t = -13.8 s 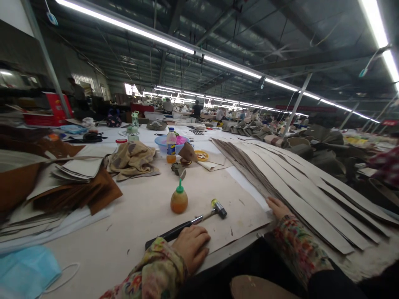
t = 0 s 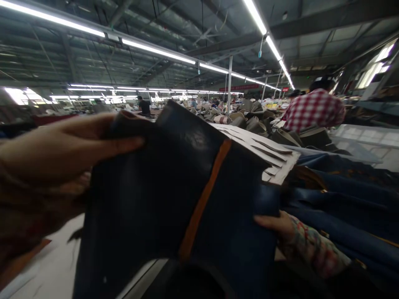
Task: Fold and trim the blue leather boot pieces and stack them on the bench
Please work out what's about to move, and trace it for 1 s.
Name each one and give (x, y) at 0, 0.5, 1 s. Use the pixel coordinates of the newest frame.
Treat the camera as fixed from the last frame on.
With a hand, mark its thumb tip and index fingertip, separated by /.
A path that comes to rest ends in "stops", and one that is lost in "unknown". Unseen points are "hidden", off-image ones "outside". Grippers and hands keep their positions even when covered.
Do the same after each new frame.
blue leather boot piece: (187, 199) (174, 180) (178, 190)
left hand: (138, 139)/(144, 128) (166, 137)/(164, 132) unknown

